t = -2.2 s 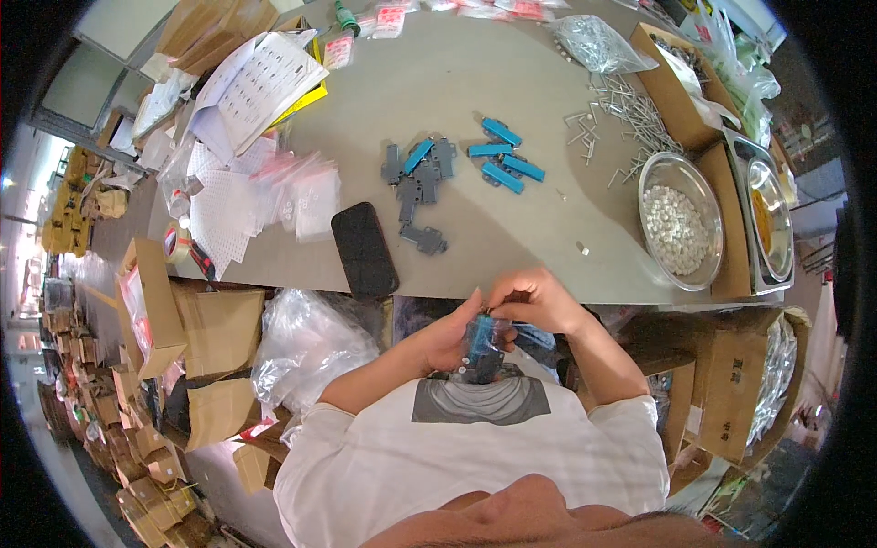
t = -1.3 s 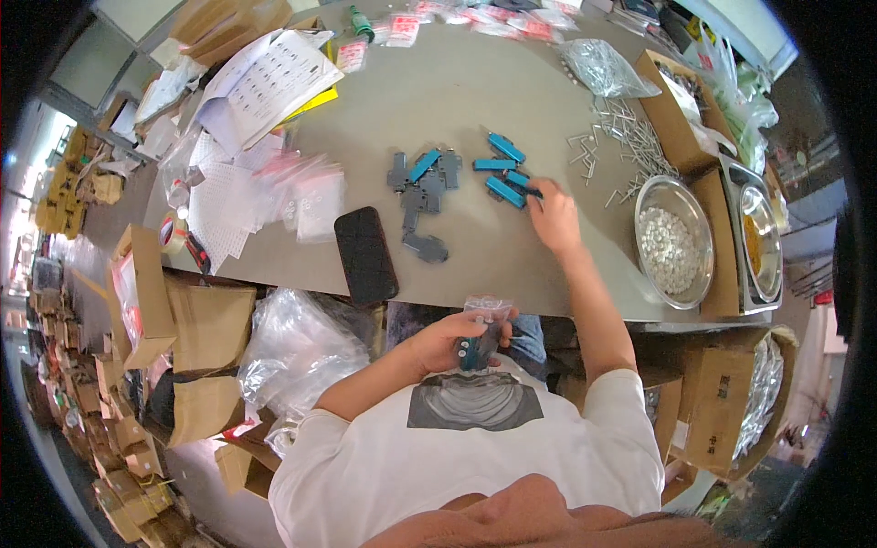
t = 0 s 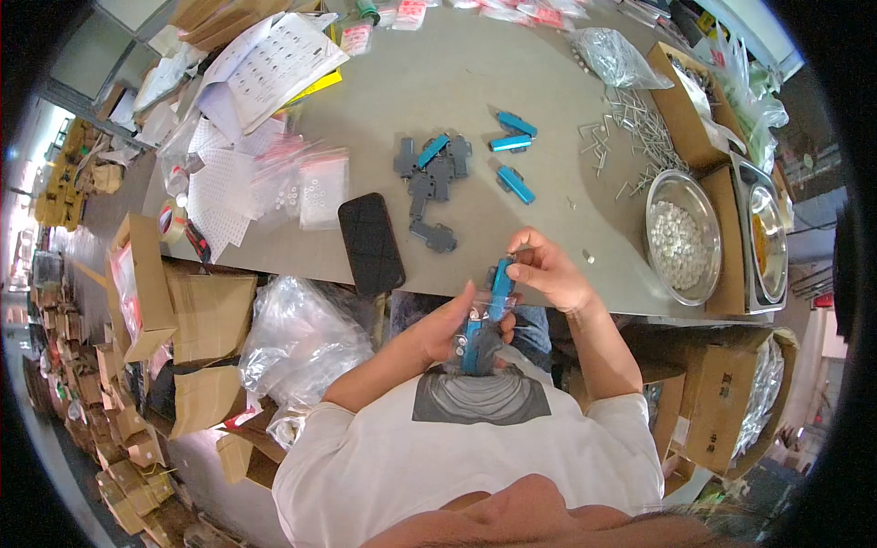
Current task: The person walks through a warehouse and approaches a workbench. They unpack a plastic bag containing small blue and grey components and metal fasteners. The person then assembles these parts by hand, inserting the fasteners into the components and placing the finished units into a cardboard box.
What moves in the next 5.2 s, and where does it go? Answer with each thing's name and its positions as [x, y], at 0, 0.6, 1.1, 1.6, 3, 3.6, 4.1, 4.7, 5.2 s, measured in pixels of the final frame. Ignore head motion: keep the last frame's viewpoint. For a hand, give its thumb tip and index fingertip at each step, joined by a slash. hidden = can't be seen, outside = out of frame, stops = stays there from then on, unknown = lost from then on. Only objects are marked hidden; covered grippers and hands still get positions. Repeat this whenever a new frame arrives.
small clear zip bag: [480, 337] [490, 341] [484, 306] [486, 301] [481, 289] [480, 289] [481, 288] [505, 269] [508, 278]
blue and grey plastic component: [502, 284] [503, 338] hidden hidden hidden hidden hidden hidden hidden
L-shaped metal hex key: hidden hidden [603, 156] [507, 266] [481, 287] hidden hidden hidden hidden
left hand: [466, 275]/[519, 302] [496, 330]/[521, 319] [496, 335]/[507, 287] [501, 328]/[508, 283] [502, 309]/[507, 276] [498, 308]/[503, 271] [496, 301]/[503, 274] [495, 266]/[490, 262] [479, 262]/[474, 259]
right hand: [507, 273]/[507, 254] [502, 319]/[501, 312] [600, 170]/[599, 162] [529, 240]/[525, 229] [500, 295]/[500, 271] [498, 296]/[500, 292] [501, 295]/[502, 285] [510, 267]/[514, 260] [545, 279]/[552, 276]

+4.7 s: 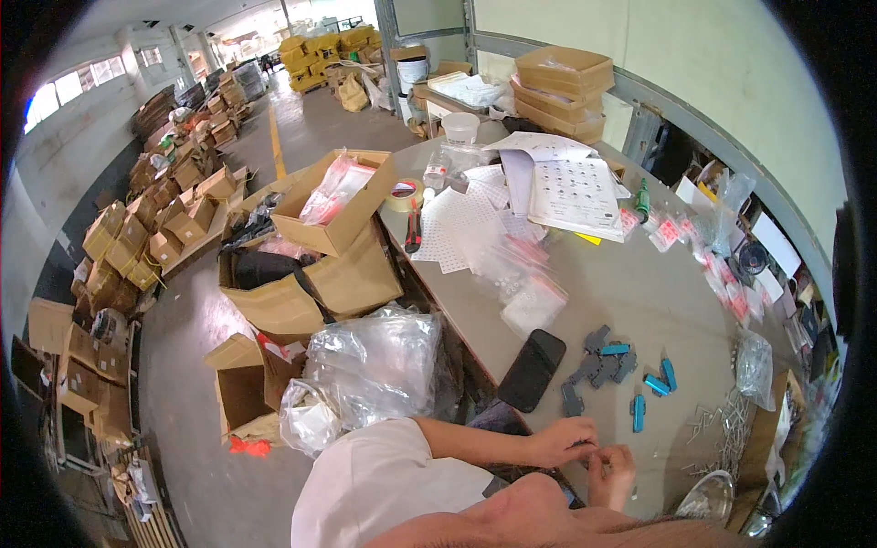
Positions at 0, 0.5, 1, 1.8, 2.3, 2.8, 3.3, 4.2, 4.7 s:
small clear zip bag: hidden hidden hidden [544, 271] [570, 451] [548, 434] [547, 446] [537, 462] [542, 465]
blue and grey plastic component: [607, 370] [607, 370] [607, 370] [607, 370] [607, 370] [607, 370] [607, 370] [608, 384] [556, 451]
left hand: [589, 451]/[589, 446] [588, 441]/[584, 437] [536, 294]/[536, 277] [549, 282]/[552, 273] [573, 449]/[579, 445] [564, 422]/[559, 427] [551, 450]/[556, 440] [544, 470]/[566, 455] [564, 453]/[574, 456]
right hand: [594, 460]/[602, 457] [609, 483]/[614, 484] outside [581, 504]/[592, 497] [560, 473]/[577, 459] [556, 473]/[566, 467] [554, 465]/[563, 450] [603, 386]/[619, 371] [571, 445]/[577, 437]

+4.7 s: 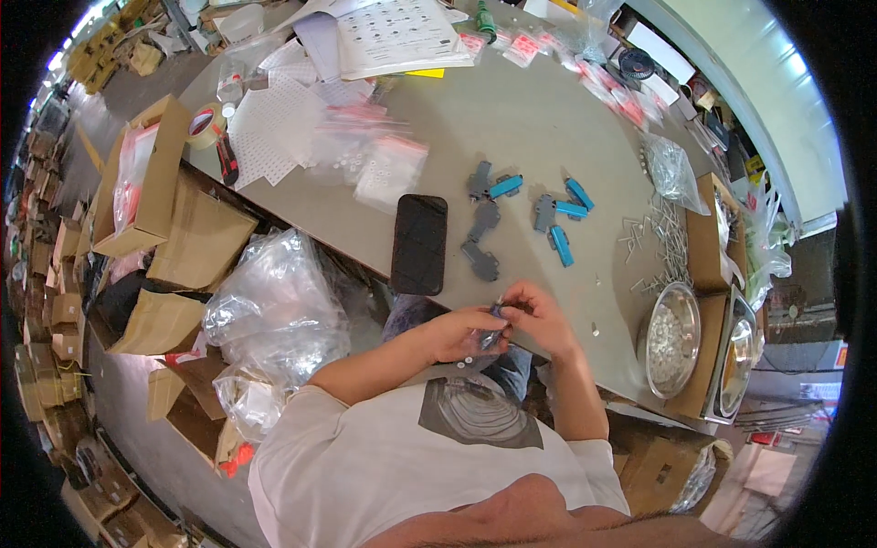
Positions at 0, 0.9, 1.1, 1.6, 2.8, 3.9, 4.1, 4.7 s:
small clear zip bag: [484, 342] [479, 357] [480, 359] [476, 371] [482, 378] [474, 350] [478, 361] [479, 365]
blue and grey plastic component: [492, 326] [477, 370] [477, 375] hidden hidden hidden hidden hidden
blue and grey plastic component: [544, 212] [496, 317] [495, 327] [479, 360] hidden hidden hidden hidden
blue and grey plastic component: [484, 221] [484, 221] [484, 221] [484, 221] [484, 221] [516, 318] [506, 333] [491, 366]
left hand: [501, 322]/[514, 317] [486, 297]/[515, 328] [487, 298]/[515, 334] [482, 303]/[512, 338] [488, 323]/[521, 361] [486, 297]/[512, 326] [491, 303]/[519, 337] [488, 295]/[517, 333]
right hand: [504, 310]/[506, 299] [508, 305]/[504, 287] [503, 313]/[497, 299] [496, 341]/[484, 332] [498, 357]/[495, 349] [525, 309]/[520, 290] [516, 322]/[513, 305] [505, 353]/[504, 337]

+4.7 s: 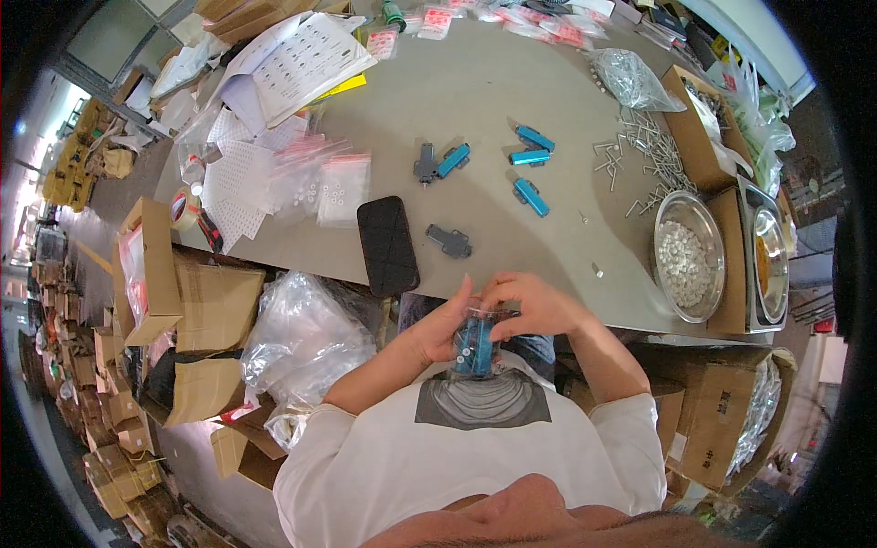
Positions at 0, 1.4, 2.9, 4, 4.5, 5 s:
small clear zip bag: [474, 344] [479, 307] [486, 305] [503, 277] [511, 290] [593, 307]
left hand: [462, 273]/[508, 301] [483, 307]/[499, 282] [501, 312]/[514, 278] [494, 284]/[500, 264] [506, 285]/[508, 279] [441, 203]/[434, 191]
right hand: [495, 325]/[489, 310] [622, 188]/[626, 183] [498, 321]/[487, 305] [515, 287]/[520, 281] [522, 292]/[524, 285] [612, 318]/[618, 319]

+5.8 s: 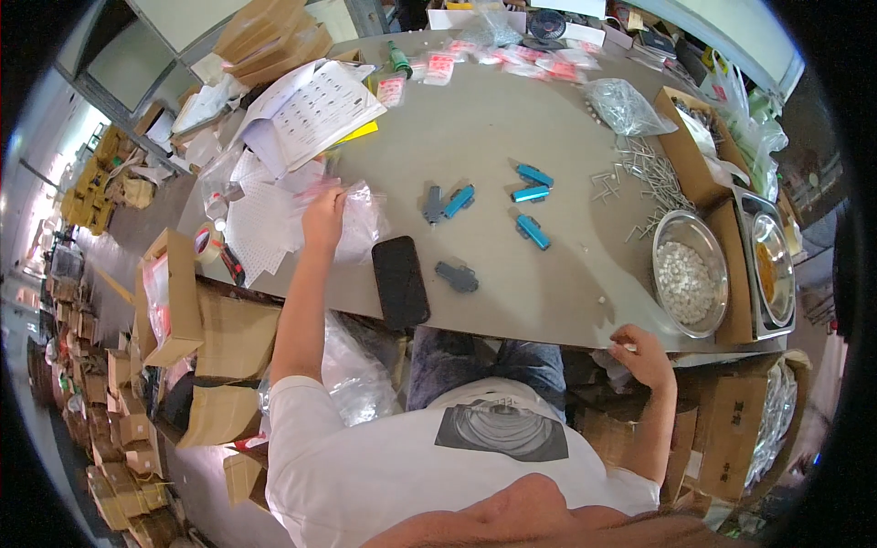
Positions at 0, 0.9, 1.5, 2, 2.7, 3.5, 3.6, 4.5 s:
small clear zip bag: [333, 196] [402, 258] [480, 332] [480, 328] [470, 336] [466, 350] stops
blue and grey plastic component: [459, 200] [459, 200] [459, 200] [459, 200] [459, 202] [468, 335] [458, 336] [466, 357]
blue and grey plastic component: [433, 204] [433, 204] [433, 204] [433, 204] [433, 204] [433, 204] [433, 204] [472, 282]
left hand: [345, 197]/[341, 194] [408, 243]/[402, 249] [490, 332]/[484, 325] [487, 333]/[484, 316] [481, 355]/[485, 313] [482, 335]/[495, 316] [470, 331]/[487, 317] [462, 315]/[491, 310]
right hand: [613, 351]/[617, 340] [540, 346]/[541, 330] [497, 348]/[490, 329] [493, 353]/[486, 331] [485, 201]/[466, 189] [494, 317]/[478, 313] [484, 317]/[466, 315] [471, 274]/[474, 264]

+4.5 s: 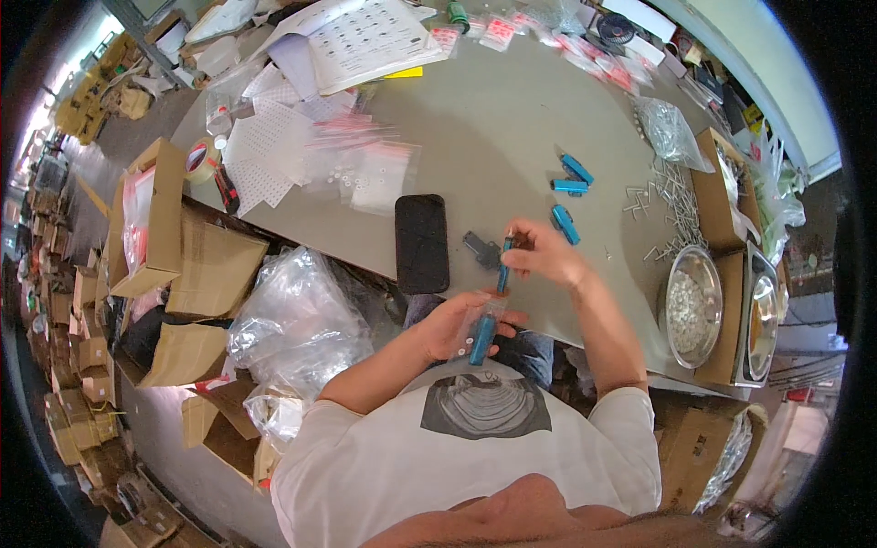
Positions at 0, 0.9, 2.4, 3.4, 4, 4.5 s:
small clear zip bag: [478, 332] [484, 366] [493, 365] [518, 337] [509, 335] [505, 350]
blue and grey plastic component: [506, 263] [497, 363] hidden hidden hidden hidden
blue and grey plastic component: [481, 251] [481, 251] [495, 370] [520, 346] [510, 344] [511, 354]
L-shaped metal hex key: hidden hidden hidden hidden [635, 238] [529, 334]
left hand: [486, 294]/[511, 294] [490, 300]/[523, 328] [495, 306]/[526, 339] [524, 285]/[551, 307] [514, 287]/[539, 303] [522, 295]/[547, 318]
right hand: [504, 254]/[506, 243] [502, 332]/[500, 338] [519, 324]/[513, 322] [627, 245]/[628, 241] [641, 252]/[640, 246] [550, 328]/[547, 322]

